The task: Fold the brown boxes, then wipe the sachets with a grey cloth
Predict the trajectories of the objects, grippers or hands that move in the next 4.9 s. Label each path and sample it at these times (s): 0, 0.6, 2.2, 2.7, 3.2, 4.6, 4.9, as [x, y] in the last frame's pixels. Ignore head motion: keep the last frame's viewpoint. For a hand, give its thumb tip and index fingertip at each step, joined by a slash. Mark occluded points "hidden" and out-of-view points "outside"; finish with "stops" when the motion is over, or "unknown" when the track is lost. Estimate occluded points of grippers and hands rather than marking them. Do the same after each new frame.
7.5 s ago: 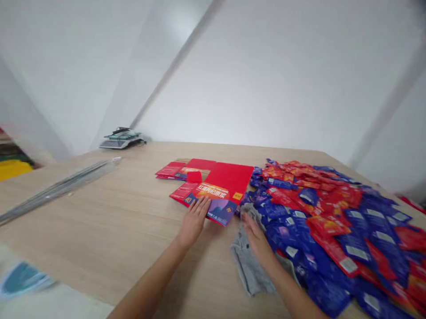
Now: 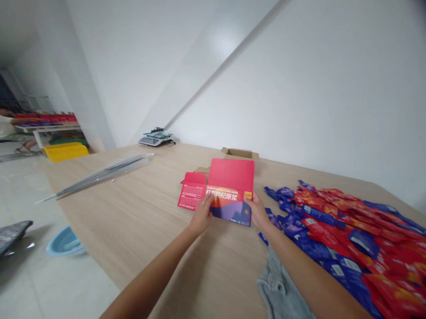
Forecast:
brown cardboard box with red and blue print: [223, 195] [227, 218] [218, 245] [219, 243] [217, 243] [216, 253] [217, 255]
left hand: [208, 213]/[215, 195] [202, 205]/[205, 201] unknown
right hand: [244, 197]/[244, 191] [269, 236]/[260, 211] [257, 224]/[255, 225] [260, 225]/[255, 229] [259, 229]/[246, 218] unknown

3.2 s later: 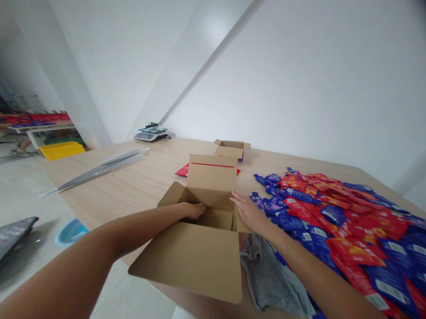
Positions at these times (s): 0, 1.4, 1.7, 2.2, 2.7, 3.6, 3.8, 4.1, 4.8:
brown cardboard box with red and blue print: [205, 221] [204, 229] [205, 230] [211, 226] [212, 222] [212, 222] [213, 221] [213, 220] [214, 210]
left hand: [201, 222]/[205, 216] [201, 195]/[203, 195] [207, 199]/[207, 192] [214, 235]/[204, 223] [216, 235]/[203, 222] [215, 235]/[204, 221] [216, 235]/[206, 220] [216, 234]/[206, 220] [218, 223]/[207, 213]

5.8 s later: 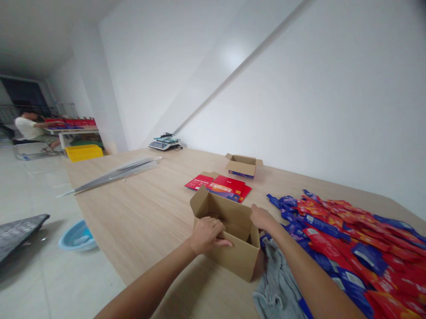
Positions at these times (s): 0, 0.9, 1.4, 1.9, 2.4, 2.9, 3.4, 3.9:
brown cardboard box with red and blue print: [228, 231] [253, 204] [262, 194] [237, 188] [234, 184] [235, 178] stops
brown cardboard box with red and blue print: [220, 187] [218, 183] [207, 185] [201, 194] stops
left hand: [233, 248]/[220, 233] [238, 212]/[235, 197] [225, 216]/[224, 201] [218, 248]/[219, 224] [215, 249]/[219, 224] [214, 249]/[219, 224] [220, 257]/[224, 229] [230, 256]/[229, 232]

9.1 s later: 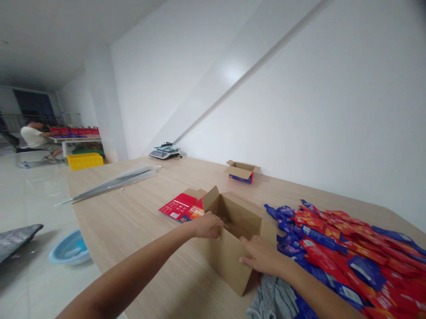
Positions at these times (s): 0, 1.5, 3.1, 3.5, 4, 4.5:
brown cardboard box with red and blue print: [234, 235] [233, 233] [237, 224] [240, 195] [235, 183] [231, 180]
left hand: [218, 240]/[222, 233] [218, 239]/[221, 233] [234, 222]/[231, 220] [234, 191]/[239, 189] [223, 239]/[224, 223] unknown
right hand: [242, 260]/[241, 247] [244, 257]/[242, 244] [256, 248]/[253, 241] [258, 217]/[256, 213] [247, 195]/[247, 192] [241, 190]/[242, 187]

